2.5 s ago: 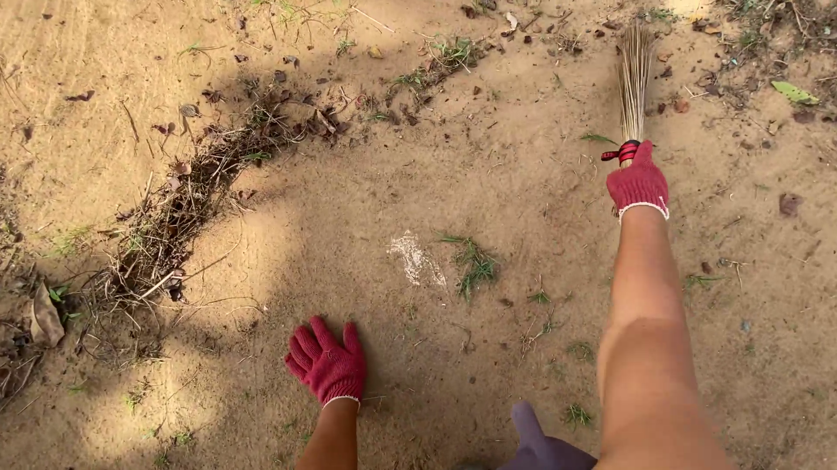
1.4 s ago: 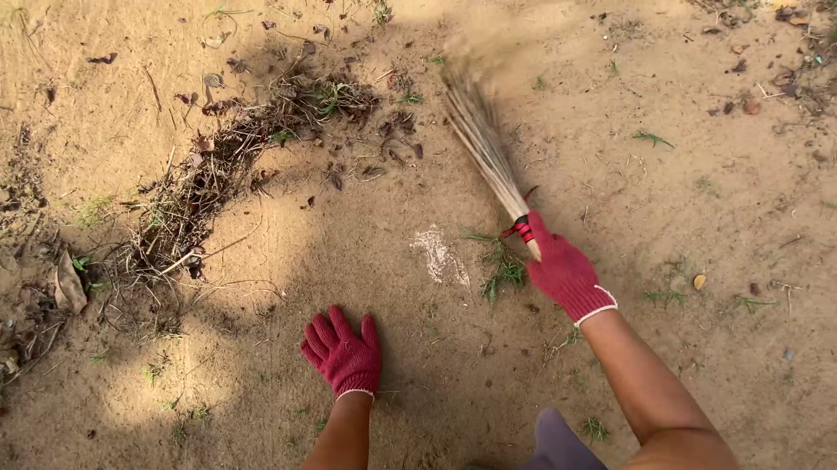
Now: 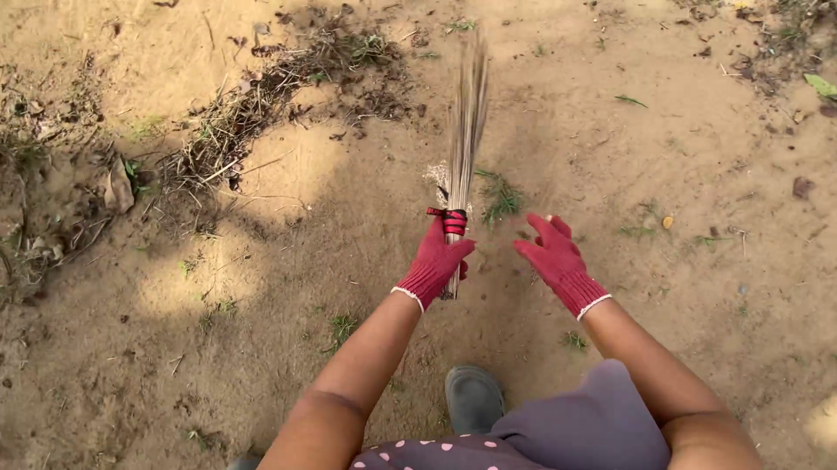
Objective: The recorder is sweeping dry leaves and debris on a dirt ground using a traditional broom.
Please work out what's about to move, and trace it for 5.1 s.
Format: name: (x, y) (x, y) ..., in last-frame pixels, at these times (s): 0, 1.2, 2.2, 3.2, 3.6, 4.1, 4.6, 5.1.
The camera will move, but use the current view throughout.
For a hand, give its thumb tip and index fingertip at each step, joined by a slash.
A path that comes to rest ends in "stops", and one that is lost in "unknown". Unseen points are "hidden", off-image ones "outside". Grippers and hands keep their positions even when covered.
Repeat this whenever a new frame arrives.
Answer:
short stick broom with red binding: (463, 163) (269, 226) (116, 229) (212, 223) (425, 224) (305, 219) (449, 118) (475, 100)
pile of dry leaves and twigs: (242, 117) (242, 117) (27, 267) outside stops
left hand: (467, 239)/(448, 216) (297, 290)/(276, 288) (191, 251)/(193, 253) (247, 266)/(266, 273) (416, 299)/(402, 288) (342, 271)/(341, 280) (451, 179)/(434, 180) (469, 158)/(452, 156)
right hand: (515, 244)/(531, 215) (498, 259)/(505, 241) (520, 307)/(530, 290) (489, 321)/(497, 289) (560, 303)/(570, 279) (506, 203)/(518, 179) (503, 207)/(506, 203) (461, 190)/(471, 157)

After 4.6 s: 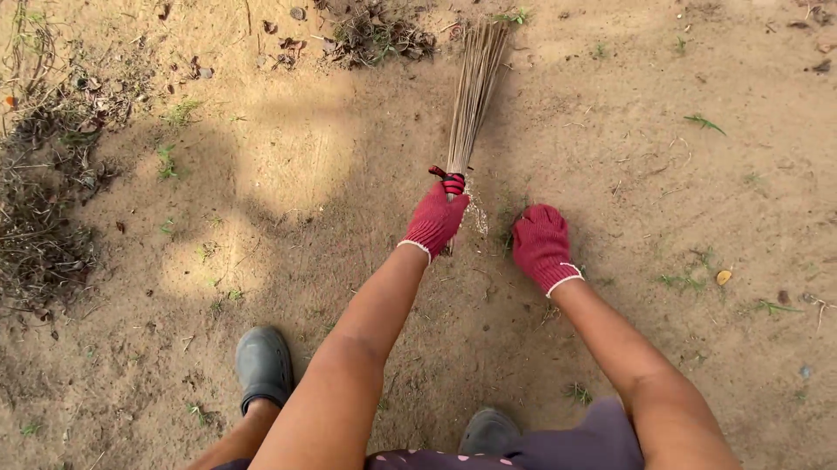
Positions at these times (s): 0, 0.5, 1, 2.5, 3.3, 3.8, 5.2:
short stick broom with red binding: (467, 128) (498, 110) (448, 28) (112, 185) (134, 146) (113, 123) outside
left hand: (460, 196)/(444, 193) (481, 175)/(466, 170) (461, 82)/(444, 87) (144, 247)/(123, 242) (160, 207)/(147, 192) (151, 166)/(140, 155) (3, 270)/outside
right hand: (517, 232)/(521, 228) (474, 206)/(489, 172) (461, 197)/(482, 169) (391, 214)/(402, 180) (297, 245)/(303, 209) (286, 229)/(289, 195) (289, 230)/(287, 196)

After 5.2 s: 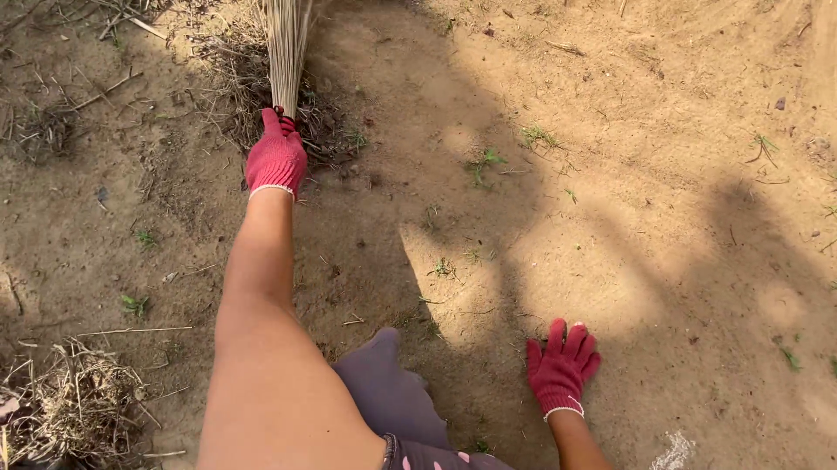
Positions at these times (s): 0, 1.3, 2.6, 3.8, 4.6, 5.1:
short stick broom with red binding: (285, 68) (332, 31) (416, 148) (132, 277) (40, 183) (108, 267)
left hand: (292, 135)/(263, 111) (348, 90)/(315, 64) (384, 230)/(366, 192) (200, 322)/(142, 314) (78, 204)/(26, 197) (195, 300)/(138, 311)
right hand: (528, 343)/(558, 321) (531, 345)/(562, 321) (528, 347)/(558, 324) (419, 330)/(430, 290) (319, 264)/(320, 232) (279, 281)/(291, 258)

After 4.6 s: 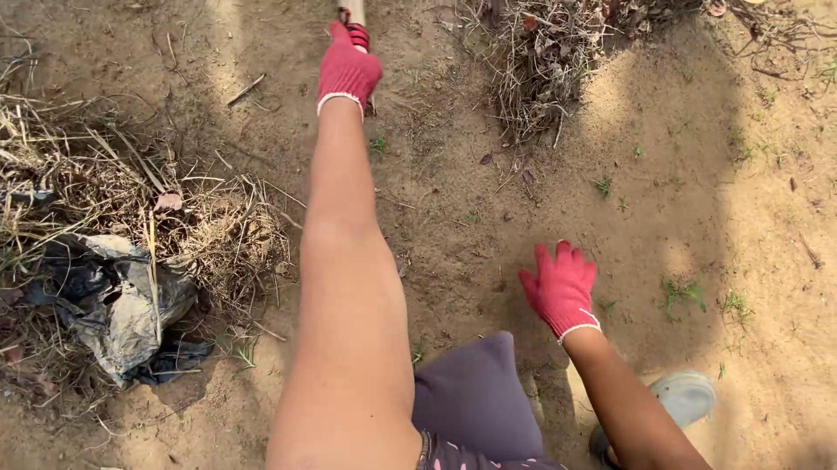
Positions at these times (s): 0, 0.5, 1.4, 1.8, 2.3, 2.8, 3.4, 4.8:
short stick broom with red binding: (353, 20) (374, 151) (700, 16) (635, 125) outside (816, 67) outside outside
pile of dry leaves and twigs: (549, 63) (549, 63) (549, 63) (549, 63) (549, 63) (549, 63) outside outside
left hand: (365, 63)/(330, 22) (415, 232)/(361, 202) (555, 346)/(510, 299) (523, 315)/(484, 283) (590, 174)/(556, 128) (693, 94)/(669, 65) (630, 6)/outside outside
right hand: (525, 275)/(542, 249) (477, 261)/(488, 242) (709, 76)/(708, 39) (688, 199)/(673, 158) outside (814, 160)/(834, 101) (723, 59)/outside (723, 28)/outside

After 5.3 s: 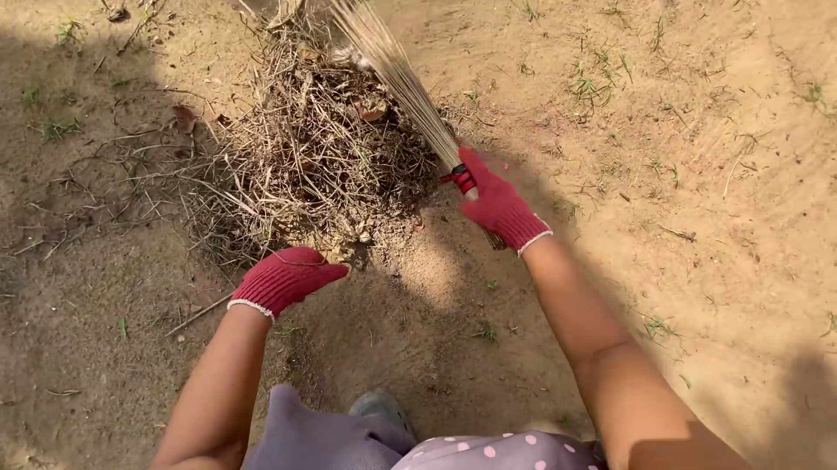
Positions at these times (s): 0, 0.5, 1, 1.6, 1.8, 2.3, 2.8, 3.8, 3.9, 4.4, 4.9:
short stick broom with red binding: (421, 115) (452, 184) (484, 225) (361, 223) (316, 139) (352, 186) (319, 165) (198, 174) (198, 212) (201, 208) (194, 295)
pile of dry leaves and twigs: (314, 150) (321, 160) (321, 160) (308, 147) (282, 110) (242, 134) (246, 137) (278, 83) stops
crumpled white paper scrap: (353, 57) (383, 54) outside stops
left hand: (347, 272)/(309, 292) (363, 281)/(344, 268) (448, 299)/(437, 300) (334, 259)/(312, 253) (296, 178)/(268, 183) (326, 233)/(307, 249) (317, 215)/(305, 235) (206, 226)/(184, 246) (204, 273)/(180, 290) (238, 263)/(218, 259) (261, 356)/(219, 343)
right hand: (463, 199)/(464, 147) (485, 287)/(499, 229) (452, 300)/(484, 260) (490, 304)/(523, 271) (488, 310)/(521, 275) (486, 309)/(521, 271) (490, 318)/(522, 276) (498, 316)/(528, 273) (498, 317)/(526, 273) (500, 322)/(526, 278) (498, 324)/(522, 277)

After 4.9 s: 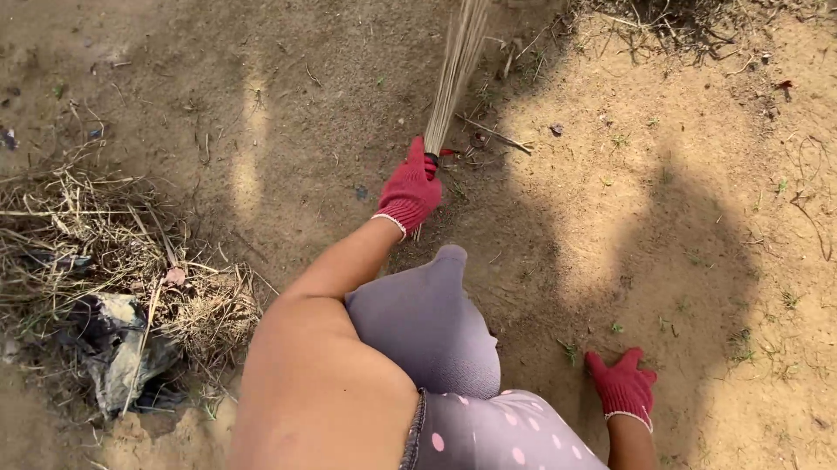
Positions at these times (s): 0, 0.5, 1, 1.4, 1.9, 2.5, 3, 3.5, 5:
short stick broom with red binding: (449, 98) (432, 122) (589, 171) (587, 218) outside outside outside outside outside
left hand: (433, 182)/(422, 146) (440, 201)/(420, 168) (553, 246)/(557, 219) (459, 150)/(452, 149) (574, 139)/(579, 122) (612, 127)/(568, 99) (609, 129)/(570, 101) (615, 136)/(576, 110) (609, 133)/(581, 114)
right hand: (583, 354)/(641, 347) (588, 349)/(645, 344) (538, 264)/(545, 232) (622, 297)/(639, 262) outside outside outside outside outside

